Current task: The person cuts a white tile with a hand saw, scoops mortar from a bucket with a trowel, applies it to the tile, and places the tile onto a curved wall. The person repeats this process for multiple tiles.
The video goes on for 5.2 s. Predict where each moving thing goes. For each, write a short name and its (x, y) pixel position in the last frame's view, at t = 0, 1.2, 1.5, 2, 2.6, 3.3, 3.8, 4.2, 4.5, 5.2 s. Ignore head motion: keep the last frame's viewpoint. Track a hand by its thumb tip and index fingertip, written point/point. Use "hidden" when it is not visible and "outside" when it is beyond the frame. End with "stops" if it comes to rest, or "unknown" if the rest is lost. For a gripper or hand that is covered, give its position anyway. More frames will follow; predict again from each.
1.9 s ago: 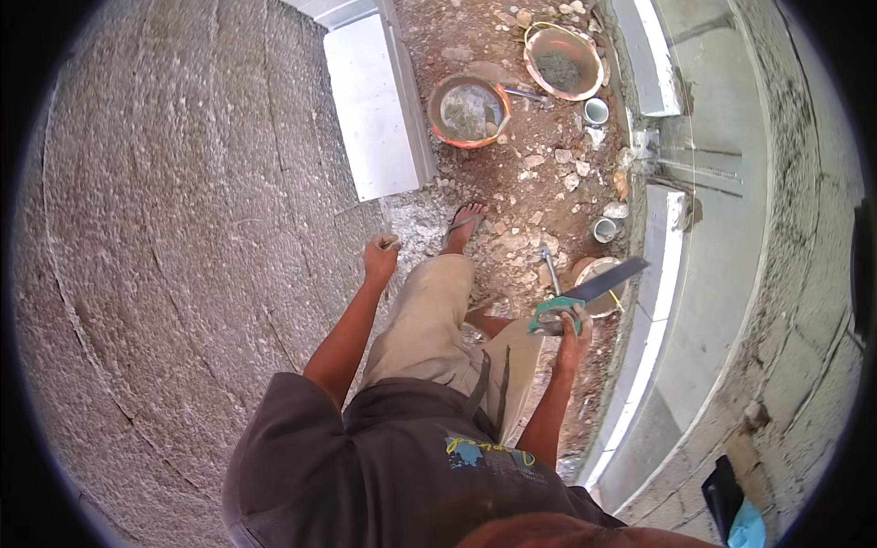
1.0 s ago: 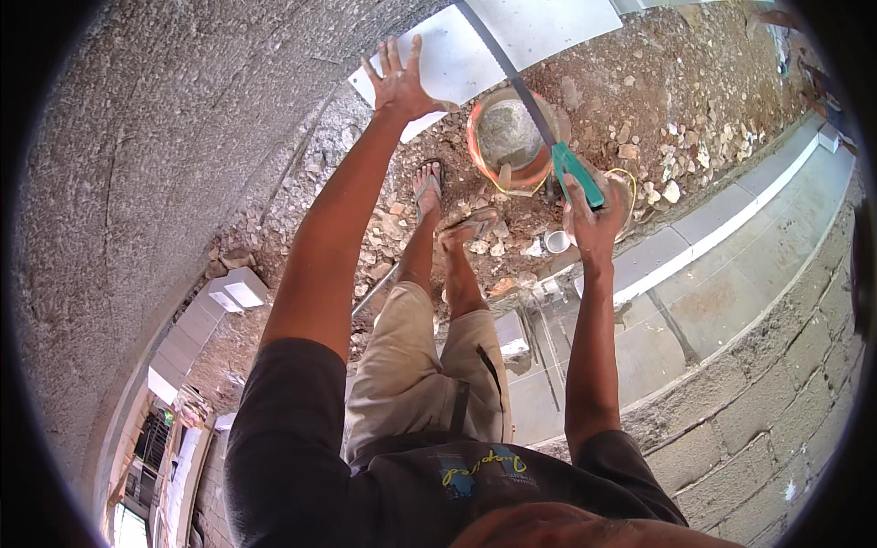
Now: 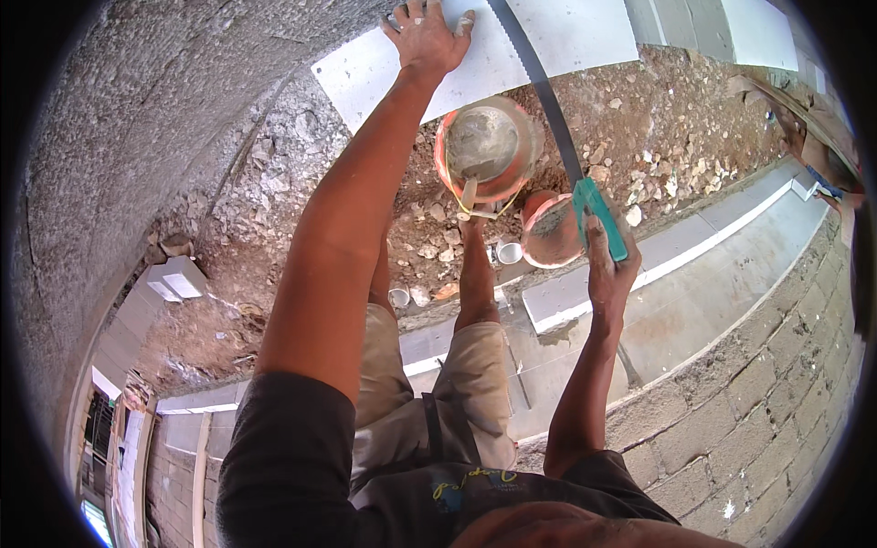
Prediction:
hand saw with green handle: (567, 148) (545, 142) (540, 144) (525, 129) (533, 151) (523, 136) (508, 141) (514, 117) (535, 147) (542, 166)
white block: (459, 48) (463, 64) (465, 63) (458, 65) (460, 52) (444, 53) (453, 46) (464, 48) (450, 69) (407, 97)
left hand: (465, 22)/outside (440, 7)/outside (442, 6)/outside (437, 11)/outside (435, 16)/(421, 7) (435, 6)/(405, 13) (442, 7)/(415, 11) (441, 10)/(420, 10) (442, 14)/outside (471, 36)/outside
right hand: (592, 214)/(599, 192) (570, 201)/(578, 176) (558, 208)/(571, 182) (545, 203)/(556, 180) (542, 195)/(550, 176) (550, 198)/(555, 186) (545, 222)/(551, 208) (545, 190)/(552, 173) (541, 195)/(550, 166) (553, 227)/(567, 204)

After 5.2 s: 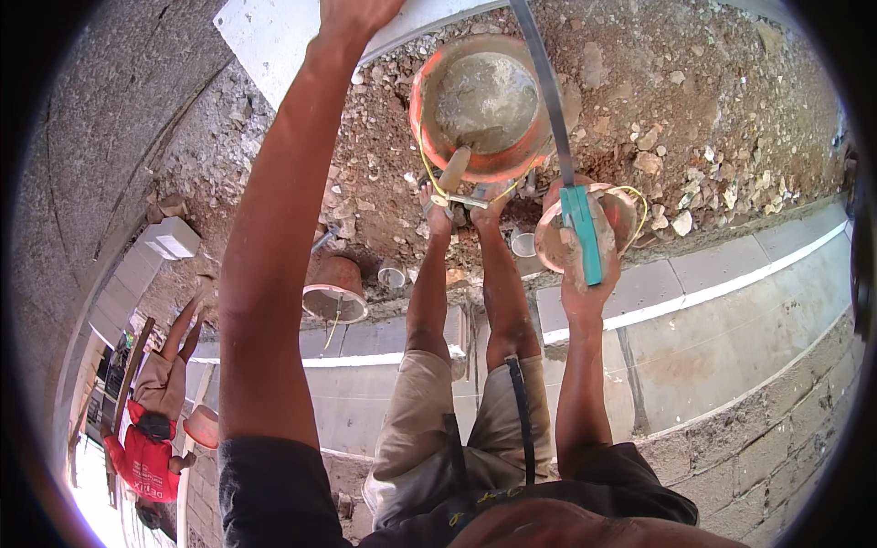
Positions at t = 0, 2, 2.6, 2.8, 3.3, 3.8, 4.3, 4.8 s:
hand saw with green handle: (559, 137) (642, 118) outside outside outside outside outside (669, 34)
white block: (322, 30) (397, 16) (372, 1) (368, 3) (380, 2) outside stops
left hand: outside (311, 62)/(347, 58) (309, 44)/(349, 38) (305, 39)/(341, 33) (314, 41)/(351, 28) (314, 20)/(355, 28) (307, 16)/(348, 15) (312, 24)/(344, 12)
right hand: (565, 234)/(592, 202) (716, 421)/(750, 329) (694, 371)/(743, 224) (739, 414)/(803, 219) (728, 290)/(742, 129) (731, 241)/(718, 113) (735, 230)/(710, 86) (748, 381)/(780, 210)

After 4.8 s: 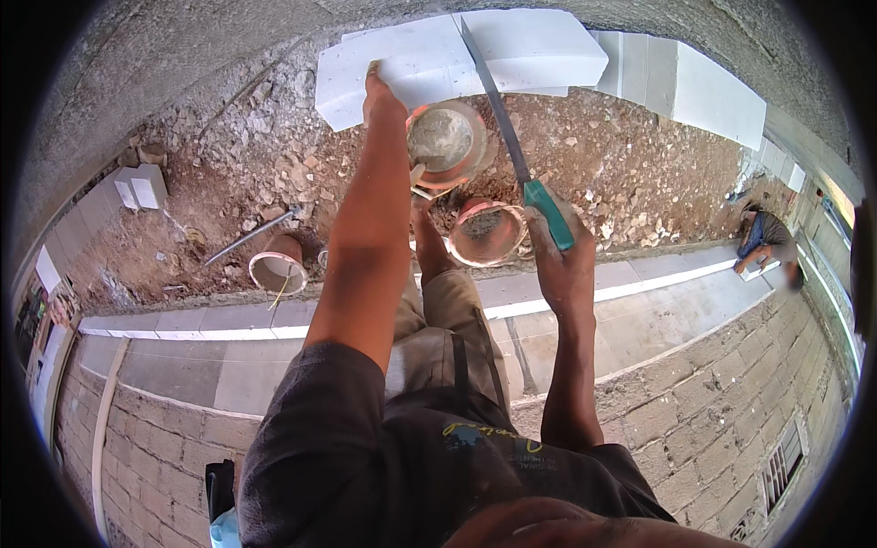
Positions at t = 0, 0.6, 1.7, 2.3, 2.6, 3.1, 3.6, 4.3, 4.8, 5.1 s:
hand saw with green handle: (511, 140) (488, 96) (498, 116) (496, 107) (503, 125) (489, 91) (467, 160) (471, 145) (481, 168) (464, 133)
white block: (411, 63) (408, 64) (401, 63) (402, 59) (403, 58) (434, 51) (406, 64) (403, 50) (411, 64) (416, 72)
left hand: (374, 66)/(389, 63) (378, 63)/(392, 72) (367, 55)/(383, 60) (367, 49)/(384, 58) (367, 47)/(379, 59) (424, 88)/(407, 36) (403, 108)/(399, 58) (405, 90)/(398, 43) (401, 77)/(389, 21) (400, 74)/(388, 14)
right hand: (527, 195)/(539, 171) (502, 154)/(511, 141) (506, 164)/(512, 145) (511, 158)/(514, 138) (516, 176)/(521, 161) (477, 162)/(492, 156) (462, 195)/(480, 176) (486, 203)/(500, 185) (505, 219)/(509, 207) (484, 192)/(492, 178)

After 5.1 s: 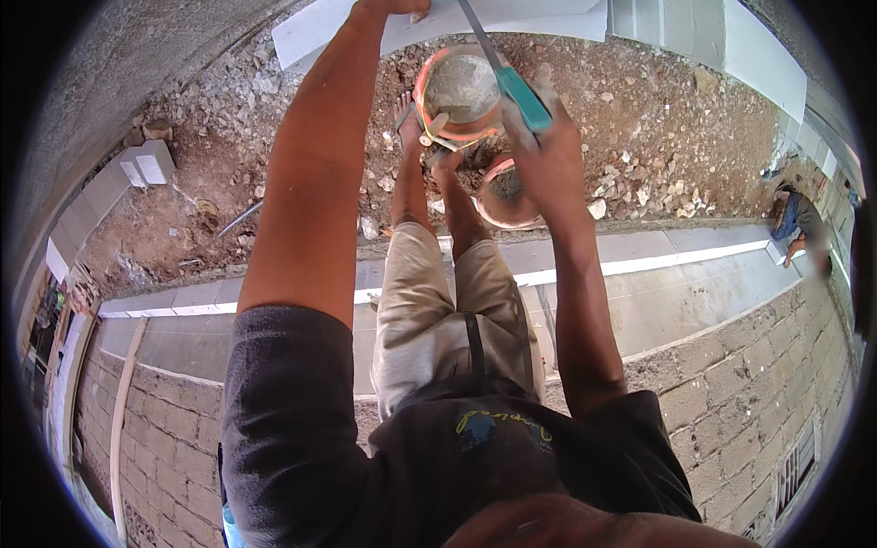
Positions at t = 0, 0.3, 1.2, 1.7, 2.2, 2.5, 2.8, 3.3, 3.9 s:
hand saw with green handle: (492, 58) (476, 34) (496, 74) (505, 96) (496, 78) (496, 93) (480, 61) (493, 98) (492, 84)
white block: (432, 11) outside (427, 6) (408, 6) (400, 8) (397, 7) (391, 14) (386, 21) (379, 28)
left hand: (414, 12)/outside (418, 16)/outside (416, 5)/outside outside outside outside outside outside outside
right hand: (520, 127)/(528, 113) (496, 90)/(504, 79) (509, 124)/(519, 112) (524, 144)/(533, 136) (515, 135)/(523, 117) (506, 146)/(518, 126) (491, 120)/(505, 101) (504, 151)/(515, 131) (503, 139)/(515, 119)

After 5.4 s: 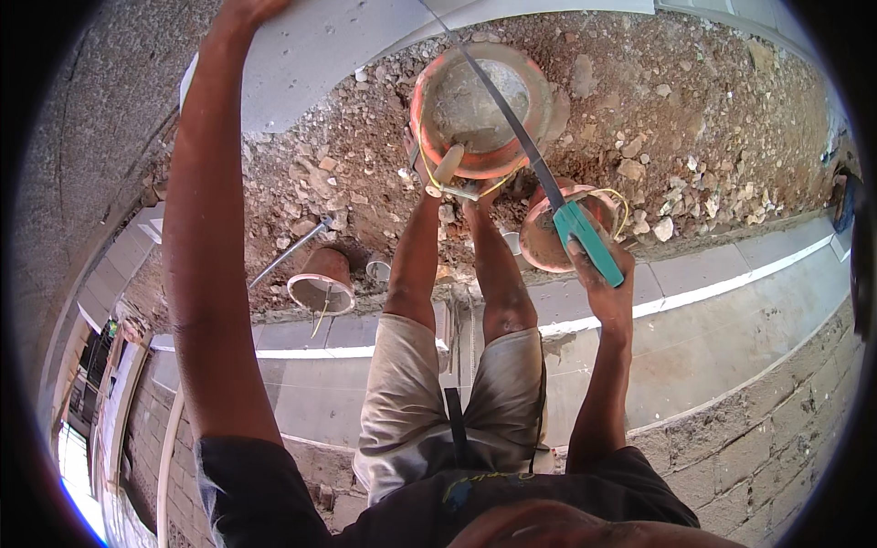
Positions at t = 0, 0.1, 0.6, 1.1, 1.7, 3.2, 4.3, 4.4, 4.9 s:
hand saw with green handle: (534, 158) (547, 164) (584, 201) (564, 214) (442, 83) (445, 29) (424, 55) stops
white block: (315, 48) (306, 52) (308, 66) (290, 76) (273, 100) (344, 334) (252, 164) (270, 165) (338, 182)
trowel with wooden handle: (458, 148) (458, 148) (458, 148) (458, 148) (458, 148) (458, 148) (460, 137) (481, 182) (405, 319)
left hand: outside outside (377, 42)/outside (327, 61)/(255, 16) (329, 83)/(258, 42) (356, 363)/(319, 353) (222, 213)/(205, 159) (232, 208)/(226, 147) (280, 208)/(308, 157)
right hand: (571, 251)/(577, 221) (587, 253)/(592, 222) (605, 272)/(609, 236) (563, 254)/(571, 226) (526, 160)/(527, 124) (523, 52)/(568, 40) (420, 146)/(439, 155) (420, 207)/(438, 210) (389, 307)/(382, 307)

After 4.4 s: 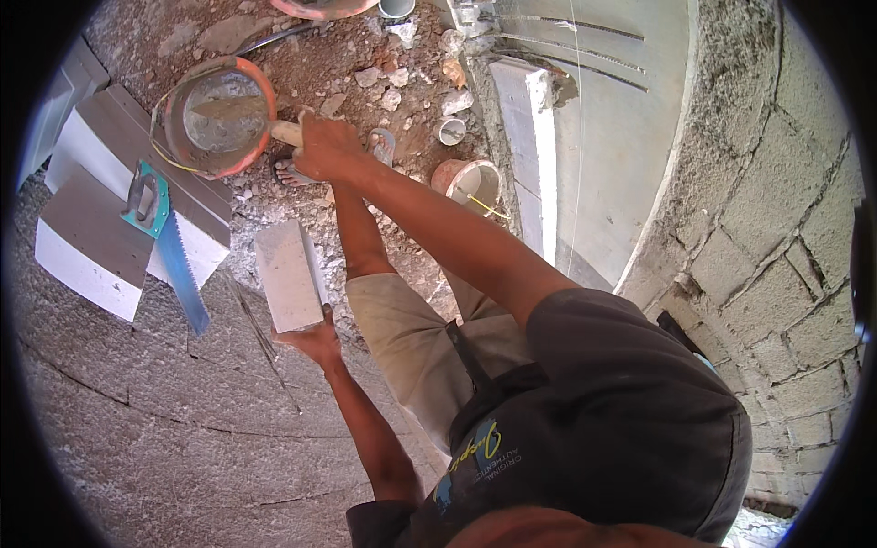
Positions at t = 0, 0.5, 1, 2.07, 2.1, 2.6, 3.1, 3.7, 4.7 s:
white block: (290, 277) (283, 231) (332, 142) (384, 87) (385, 86) (393, 94) (387, 110) (390, 95) (380, 79)
trowel with wooden handle: (249, 118) (470, 128) (520, 132) (542, 173) (543, 182) (540, 263) (538, 248) (511, 117) (532, 121)
left hand: (320, 307)/(277, 313) (310, 274)/(257, 267) (321, 191)/(294, 145) (380, 103)/(371, 66) (382, 101)/(374, 63) (396, 108)/(393, 58) (394, 127)/(399, 94) (393, 92)/(381, 72) (377, 102)/(349, 78)
right hand: (294, 155)/(306, 128) (450, 145)/(462, 148) (511, 147)/(494, 151) (543, 159)/(522, 159) (544, 169)/(524, 169) (534, 274)/(521, 271) (526, 263)/(516, 264) (499, 129)/(494, 125) (516, 117)/(506, 117)

